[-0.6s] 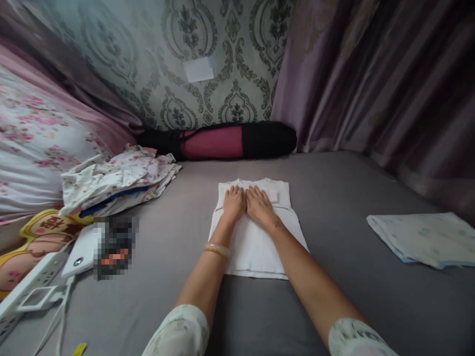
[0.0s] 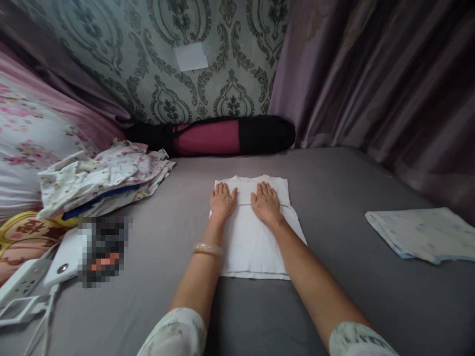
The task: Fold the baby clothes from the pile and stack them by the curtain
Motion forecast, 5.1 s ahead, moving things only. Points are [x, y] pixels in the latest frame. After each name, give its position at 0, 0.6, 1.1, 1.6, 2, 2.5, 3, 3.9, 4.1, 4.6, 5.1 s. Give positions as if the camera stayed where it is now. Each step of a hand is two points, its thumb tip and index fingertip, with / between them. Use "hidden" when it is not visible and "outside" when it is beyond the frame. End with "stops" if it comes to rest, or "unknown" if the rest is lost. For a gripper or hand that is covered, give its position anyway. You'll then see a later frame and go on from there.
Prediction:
left hand: [236, 190]/[226, 184] [235, 189]/[226, 184] [243, 192]/[236, 186] [239, 191]/[232, 186] [220, 188]/[220, 181] [224, 188]/[224, 184] [239, 192]/[235, 183] [239, 192]/[233, 187] [241, 192]/[232, 184] [244, 288]/[256, 261] [206, 278]/[220, 266]
right hand: [255, 194]/[261, 184] [261, 192]/[268, 184] [256, 186]/[264, 176] [254, 186]/[264, 177] [230, 191]/[233, 181] [227, 187]/[231, 179] [254, 191]/[261, 181] [264, 191]/[268, 181] [258, 212]/[256, 197] [278, 316]/[255, 290] [316, 282]/[301, 274]

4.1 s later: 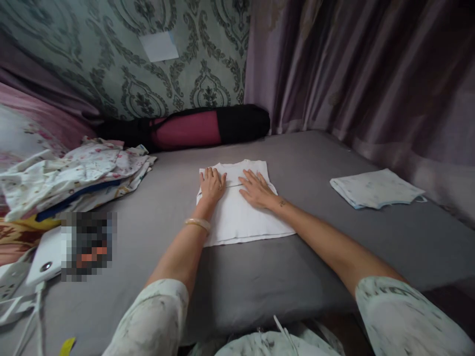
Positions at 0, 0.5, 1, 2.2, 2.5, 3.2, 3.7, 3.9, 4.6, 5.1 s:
white long-sleeved baby shirt: [238, 201] [238, 201] [238, 201] [240, 199] [241, 189] [239, 184] [240, 183] [240, 185] [241, 182] [236, 184]
left hand: [225, 175]/[216, 170] [233, 250]/[242, 229] [198, 249]/[211, 238] [190, 232]/[201, 225] [197, 185]/[201, 187] [204, 175]/[206, 173] [205, 175]/[204, 176] [204, 175]/[202, 176] [209, 170]/[203, 172] [233, 179]/[227, 173]
right hand: [241, 191]/[239, 179] [262, 263]/[242, 248] [291, 235]/[280, 232] [303, 216]/[288, 214] [277, 174]/[273, 170] [267, 166]/[268, 166] [266, 167]/[269, 169] [267, 167]/[269, 169] [272, 164]/[269, 163] [236, 181]/[233, 172]

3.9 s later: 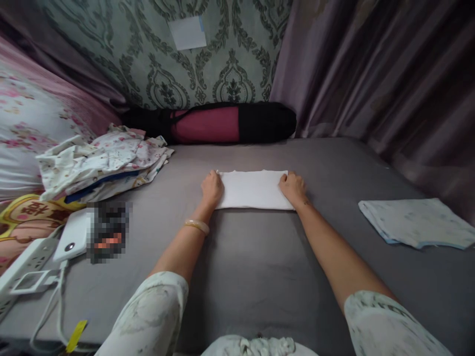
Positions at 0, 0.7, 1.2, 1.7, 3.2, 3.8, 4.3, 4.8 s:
left hand: [218, 176]/[216, 176] [224, 173]/[217, 174] [247, 185]/[242, 177] [248, 184]/[242, 175] [227, 182]/[216, 176] [219, 175]/[219, 171] [216, 172]/[217, 169] [210, 169]/[215, 167]
right hand: [286, 176]/[288, 178] [293, 175]/[289, 172] [250, 188]/[248, 177] [253, 185]/[250, 175] [273, 182]/[281, 174] [254, 184]/[257, 175] [239, 185]/[244, 176] [229, 185]/[233, 176]

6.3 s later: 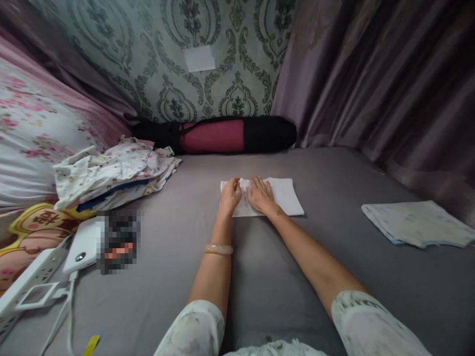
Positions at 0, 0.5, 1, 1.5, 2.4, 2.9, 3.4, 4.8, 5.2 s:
left hand: [238, 183]/[241, 179] [246, 188]/[246, 182] [246, 187]/[242, 181] [254, 190]/[245, 183] [247, 190]/[236, 185] [231, 184]/[232, 183] [230, 186]/[231, 184] [224, 198]/[233, 195] [256, 191]/[250, 182]
right hand: [248, 188]/[250, 179] [260, 186]/[263, 178] [271, 186]/[273, 178] [271, 187]/[273, 178] [276, 187]/[279, 181] [287, 183]/[281, 181] [285, 182]/[282, 180] [288, 191]/[281, 191] [260, 190]/[257, 180]

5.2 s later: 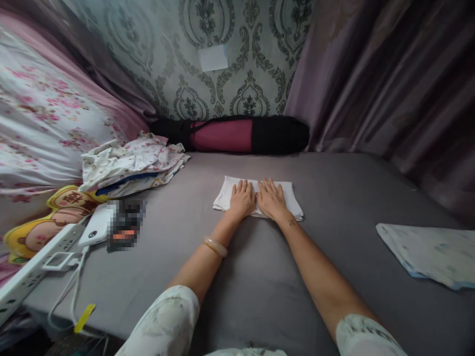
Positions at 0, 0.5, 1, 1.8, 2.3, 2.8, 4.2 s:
left hand: [255, 194]/[251, 185] [253, 190]/[253, 183] [251, 188]/[247, 181] [240, 186]/[234, 180] [233, 180]/[231, 176] [222, 177]/[223, 175] [217, 180]/[221, 176]
right hand: [259, 193]/[259, 183] [256, 192]/[255, 183] [259, 191]/[261, 182] [277, 189]/[283, 182] [273, 191]/[278, 182] [255, 193]/[260, 183] [218, 189]/[222, 179]

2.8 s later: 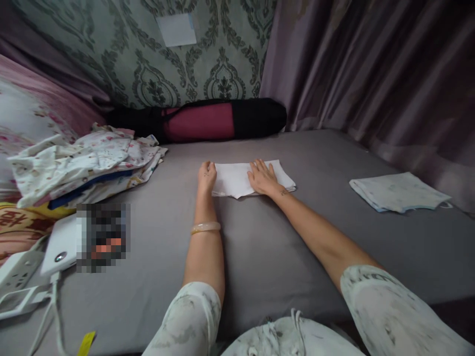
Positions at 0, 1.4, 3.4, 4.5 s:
white long-sleeved baby shirt: [247, 178] [252, 179] [248, 179] [396, 183]
left hand: [213, 163]/[212, 161] [207, 167]/[210, 163] [227, 173]/[223, 174] [386, 177]/[382, 171]
right hand: [249, 173]/[252, 164] [211, 176]/[211, 166] unknown

